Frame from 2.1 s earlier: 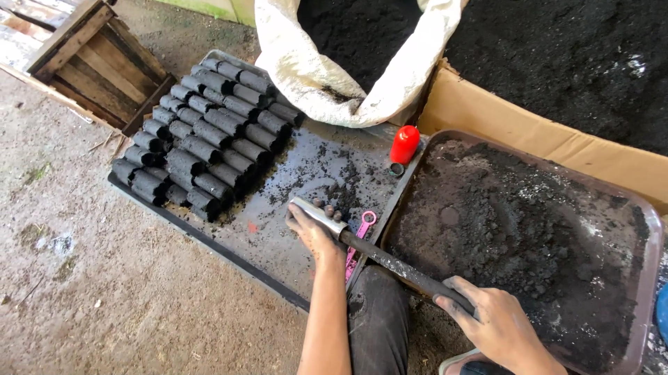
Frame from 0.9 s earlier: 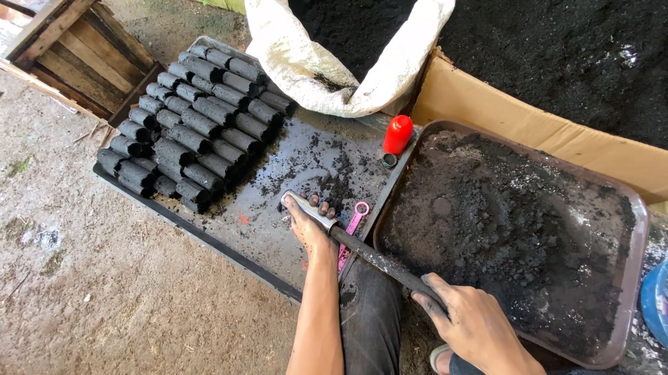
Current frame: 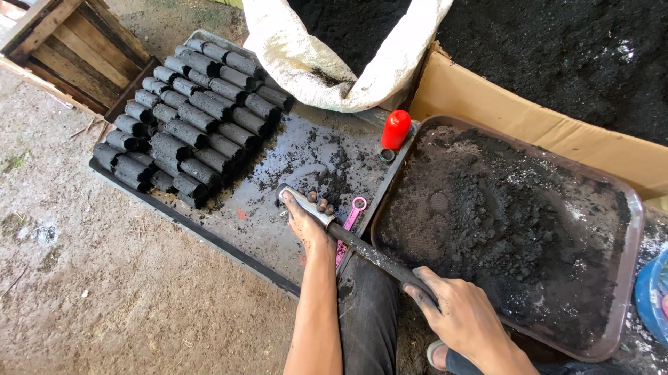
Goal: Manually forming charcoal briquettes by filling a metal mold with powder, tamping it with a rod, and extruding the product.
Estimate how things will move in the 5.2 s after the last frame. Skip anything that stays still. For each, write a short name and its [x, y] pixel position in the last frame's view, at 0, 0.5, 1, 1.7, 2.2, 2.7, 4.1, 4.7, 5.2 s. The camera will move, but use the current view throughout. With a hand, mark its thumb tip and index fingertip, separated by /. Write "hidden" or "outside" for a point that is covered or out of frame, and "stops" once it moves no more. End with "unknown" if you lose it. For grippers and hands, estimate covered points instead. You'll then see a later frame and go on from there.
silver metal tube mold: [307, 207] [327, 219] [443, 212] [466, 212] stops
long dark tamping rod: [373, 255] [369, 253] [479, 253] [493, 251] stops
short cylindrical charcoal briquette: [280, 191] [279, 188] [288, 190] [290, 195] [222, 213] [145, 202] [159, 194] stops
left hand: [286, 194]/[303, 194] [301, 203]/[315, 205] [432, 214]/[420, 201] [301, 198]/[278, 176] [240, 220]/[223, 195] [166, 213]/[126, 187] [166, 208]/[135, 189] [173, 207]/[134, 185] [165, 205]/[136, 189]
right hand: [408, 291]/[416, 269] [398, 282]/[406, 268] [511, 298]/[509, 288] [511, 282]/[513, 283] [510, 282]/[512, 282] [508, 282]/[511, 286] [509, 280]/[510, 282] [509, 281]/[511, 280] [510, 282]/[514, 278]

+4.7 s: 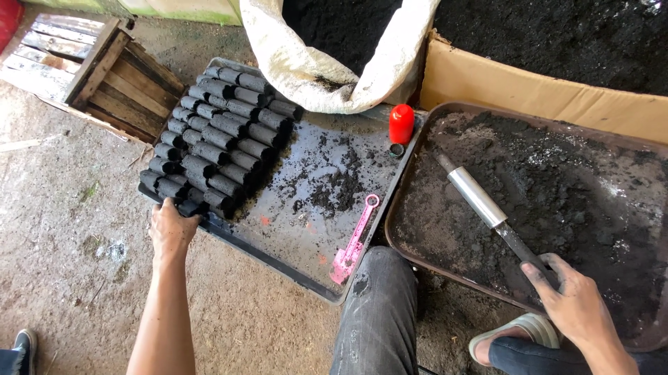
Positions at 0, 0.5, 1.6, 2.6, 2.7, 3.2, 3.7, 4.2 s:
silver metal tube mold: [477, 197] [478, 199] [495, 196] [428, 184] [422, 184] [446, 175] [449, 176] [465, 181]
long dark tamping rod: [505, 231] [507, 233] [541, 235] [633, 224] [628, 218] [613, 199] [607, 202] [607, 202]
short cylindrical charcoal briquette: [188, 208] [185, 207] [229, 212] hidden hidden hidden hidden hidden
left hand: [203, 218]/[170, 202] [196, 217]/[172, 206] [441, 222]/[481, 193] [456, 196]/[417, 169] [447, 193]/[411, 166] [459, 187]/[452, 166] [457, 189]/[455, 169] [470, 194]/[471, 171]
right hand: [527, 266]/[532, 266] [528, 267]/[536, 263] [555, 269]/[551, 262] [650, 272]/[657, 269] [635, 267]/[646, 262] [594, 242]/[613, 220] [516, 208]/[514, 185] [526, 223]/[523, 201]

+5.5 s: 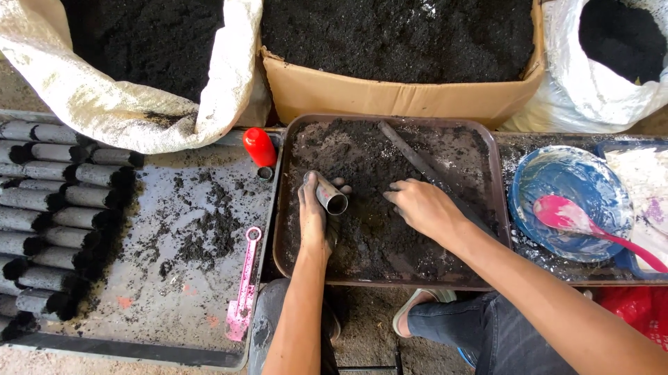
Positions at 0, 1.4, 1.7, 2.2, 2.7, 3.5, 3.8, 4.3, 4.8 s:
silver metal tube mold: [329, 195] [320, 178] [335, 176] [323, 177] [331, 188] [330, 209] [328, 203] [344, 188] [339, 188]
left hand: [310, 175]/[313, 181] [348, 178]/[317, 169] [321, 174]/[314, 164] [311, 170]/[308, 159] [353, 185]/[335, 173] [340, 218]/[332, 196] [336, 218]/[324, 185] [354, 185]/[350, 174] [351, 195]/[344, 177]
right hand: [399, 209]/[392, 201] [414, 186]/[408, 179] [413, 186]/[409, 181] [411, 195]/[408, 188] [391, 176]/[381, 165] [402, 192]/[396, 186] [397, 195]/[389, 189] [354, 180]/[345, 168] [358, 182]/[347, 166]

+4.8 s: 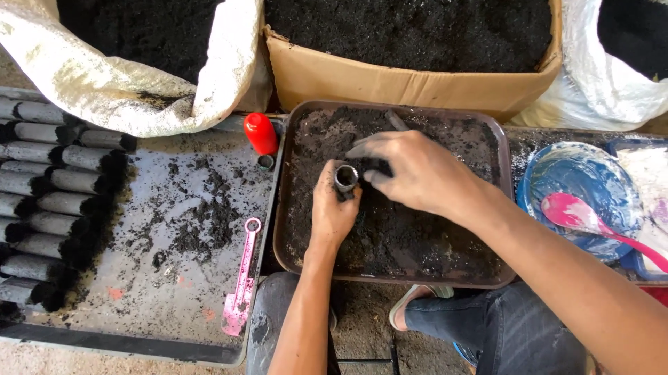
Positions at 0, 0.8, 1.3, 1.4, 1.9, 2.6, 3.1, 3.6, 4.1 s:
left hand: [358, 188]/[351, 169] [356, 184]/[352, 170] [359, 185]/[353, 168] [359, 183]/[353, 167] [356, 184]/[351, 168] [355, 189]/[350, 172] [357, 187]/[351, 169] [362, 184]/[339, 158] [360, 186]/[345, 161]
right hand: [370, 175]/[358, 158] [379, 227]/[372, 204] [386, 228]/[397, 224] [392, 207]/[397, 209] [399, 191]/[402, 187] [400, 188]/[395, 162] [368, 179]/[351, 166] [356, 184]/[345, 172] [357, 185]/[350, 176]

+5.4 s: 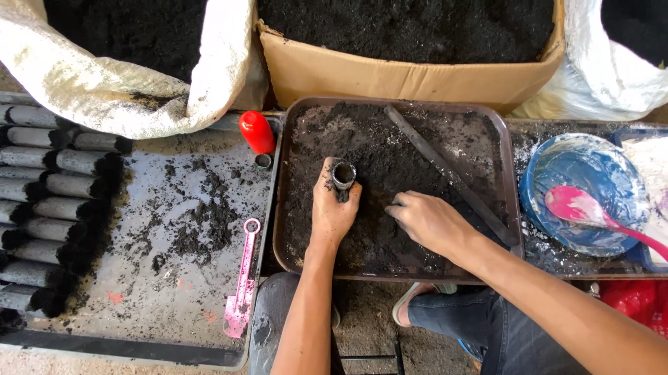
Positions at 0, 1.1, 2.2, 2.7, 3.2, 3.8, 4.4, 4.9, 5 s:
long dark tamping rod: [451, 175] [451, 175] [446, 166] [472, 169] [494, 105] [404, 142] [332, 127] [357, 123] [341, 138]
left hand: [355, 183]/[337, 157] [360, 183]/[356, 174] [358, 182]/[344, 159] [353, 183]/[348, 161] [354, 185]/[351, 185] [350, 187]/[349, 175] [348, 184]/[346, 175] [370, 202]/[346, 154] [365, 178]/[350, 166]
right hand: [403, 222]/[394, 217] [363, 216]/[369, 206] [457, 203]/[465, 173] [448, 206]/[457, 146] [485, 71]/[461, 93] [528, 43]/[493, 106] [306, 122]/[339, 161] [333, 107]/[352, 145] [321, 106]/[346, 138]

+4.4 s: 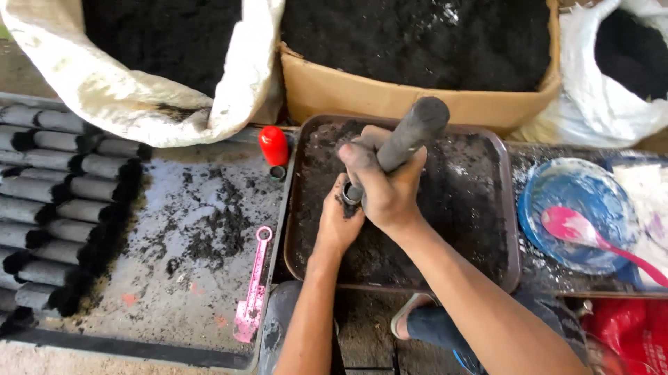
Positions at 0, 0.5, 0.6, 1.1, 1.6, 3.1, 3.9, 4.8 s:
long dark tamping rod: [389, 157] [407, 148] [397, 150] [407, 136] [388, 151] [439, 113] [406, 150] [399, 154]
left hand: [362, 199]/[361, 190] [384, 218]/[363, 171] [378, 194]/[364, 182] [376, 190]/[365, 196] [377, 192]/[364, 196] [373, 193]/[359, 199] [377, 193]/[365, 195] [374, 195]/[366, 196]
right hand: [340, 144]/[366, 179] [365, 132]/[378, 166] [354, 130]/[373, 159] [354, 131]/[376, 150] [345, 146]/[368, 176] [396, 92]/[427, 127] [361, 137]/[388, 167] [354, 146]/[385, 174]

